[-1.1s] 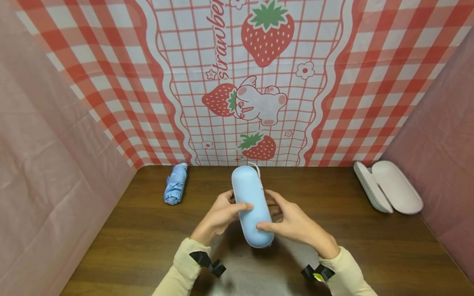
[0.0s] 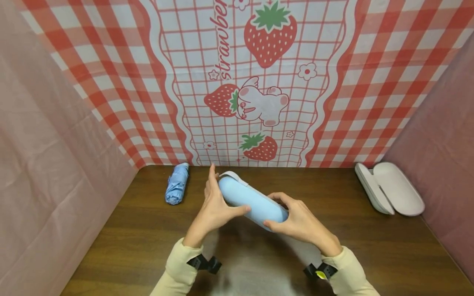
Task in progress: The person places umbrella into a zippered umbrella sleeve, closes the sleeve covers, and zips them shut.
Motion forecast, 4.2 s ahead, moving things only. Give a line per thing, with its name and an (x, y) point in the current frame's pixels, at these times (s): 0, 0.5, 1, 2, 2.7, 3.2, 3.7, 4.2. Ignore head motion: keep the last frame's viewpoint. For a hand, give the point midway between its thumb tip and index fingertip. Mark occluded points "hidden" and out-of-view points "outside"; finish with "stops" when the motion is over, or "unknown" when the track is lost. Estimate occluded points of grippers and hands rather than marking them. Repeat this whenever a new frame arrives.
light blue zippered umbrella case: (253, 203) (255, 223) (257, 233) (262, 239) (265, 243) (266, 245) (265, 240) (264, 234)
left hand: (237, 184) (255, 196) (265, 225) (273, 232) (273, 236) (274, 238) (273, 230) (271, 222)
right hand: (269, 210) (271, 214) (275, 210) (280, 203) (286, 200) (285, 202) (288, 198) (289, 198)

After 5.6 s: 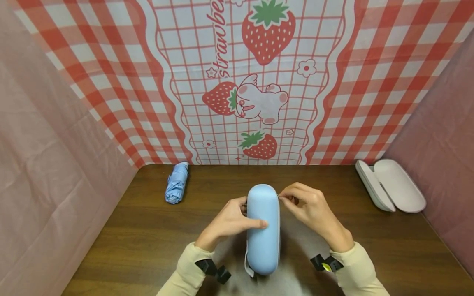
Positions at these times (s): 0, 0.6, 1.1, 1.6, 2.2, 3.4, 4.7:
right hand: (284, 198) (284, 201) (284, 204) (284, 205) (285, 207) (284, 210) (282, 213)

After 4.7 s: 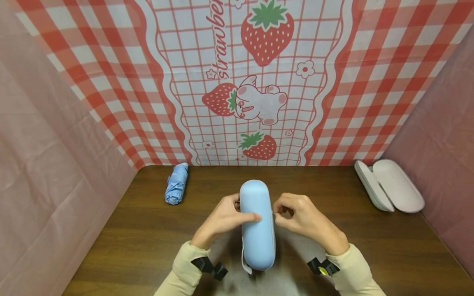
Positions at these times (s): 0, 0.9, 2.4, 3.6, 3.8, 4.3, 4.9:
light blue zippered umbrella case: (257, 224) (254, 220) (253, 219) (252, 217) (251, 217) (249, 214) (245, 211)
left hand: (261, 207) (258, 203) (256, 202) (254, 201) (254, 200) (252, 198) (248, 195)
right hand: (281, 213) (278, 215) (277, 217) (276, 217) (276, 217) (275, 220) (273, 224)

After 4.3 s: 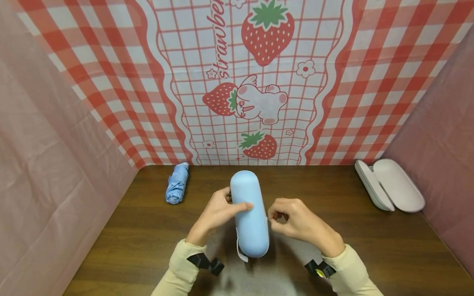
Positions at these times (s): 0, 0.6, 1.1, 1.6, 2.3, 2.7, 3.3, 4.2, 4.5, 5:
light blue zippered umbrella case: (250, 214) (246, 210) (244, 209) (243, 207) (242, 204) (243, 204) (245, 202) (249, 201) (251, 209) (259, 237)
left hand: (252, 198) (249, 194) (247, 193) (246, 192) (244, 190) (245, 189) (244, 186) (233, 181) (241, 195) (256, 210)
right hand: (276, 219) (274, 223) (273, 228) (273, 231) (272, 233) (262, 212) (258, 213) (271, 201) (272, 201) (272, 206)

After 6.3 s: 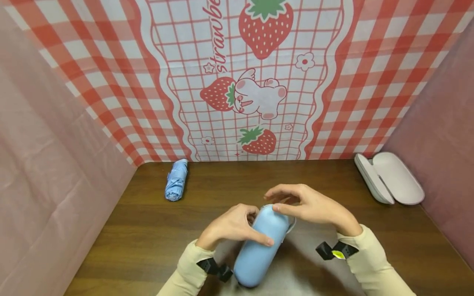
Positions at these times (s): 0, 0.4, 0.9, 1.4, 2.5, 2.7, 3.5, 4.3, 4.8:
left hand: (273, 233) (274, 233) (273, 233) (272, 231) (270, 232) (273, 232) (272, 231) (270, 227) (267, 220)

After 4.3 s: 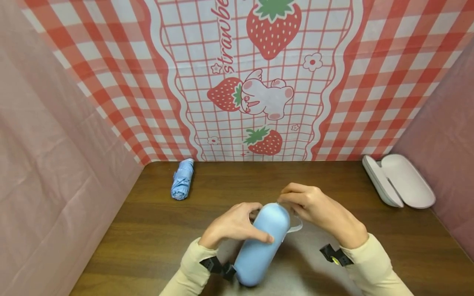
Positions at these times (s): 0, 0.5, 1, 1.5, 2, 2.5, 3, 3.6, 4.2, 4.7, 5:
light blue zippered umbrella case: (262, 244) (264, 240) (266, 237) (266, 237) (266, 239) (265, 239) (264, 238) (264, 236) (262, 232) (260, 236) (259, 240)
left hand: (275, 227) (273, 221) (275, 215) (275, 217) (275, 220) (274, 218) (271, 216) (269, 213) (267, 210) (267, 216) (268, 216)
right hand: (287, 202) (285, 199) (286, 196) (287, 198) (288, 201) (289, 202) (288, 203) (288, 205) (286, 208) (284, 210) (278, 204)

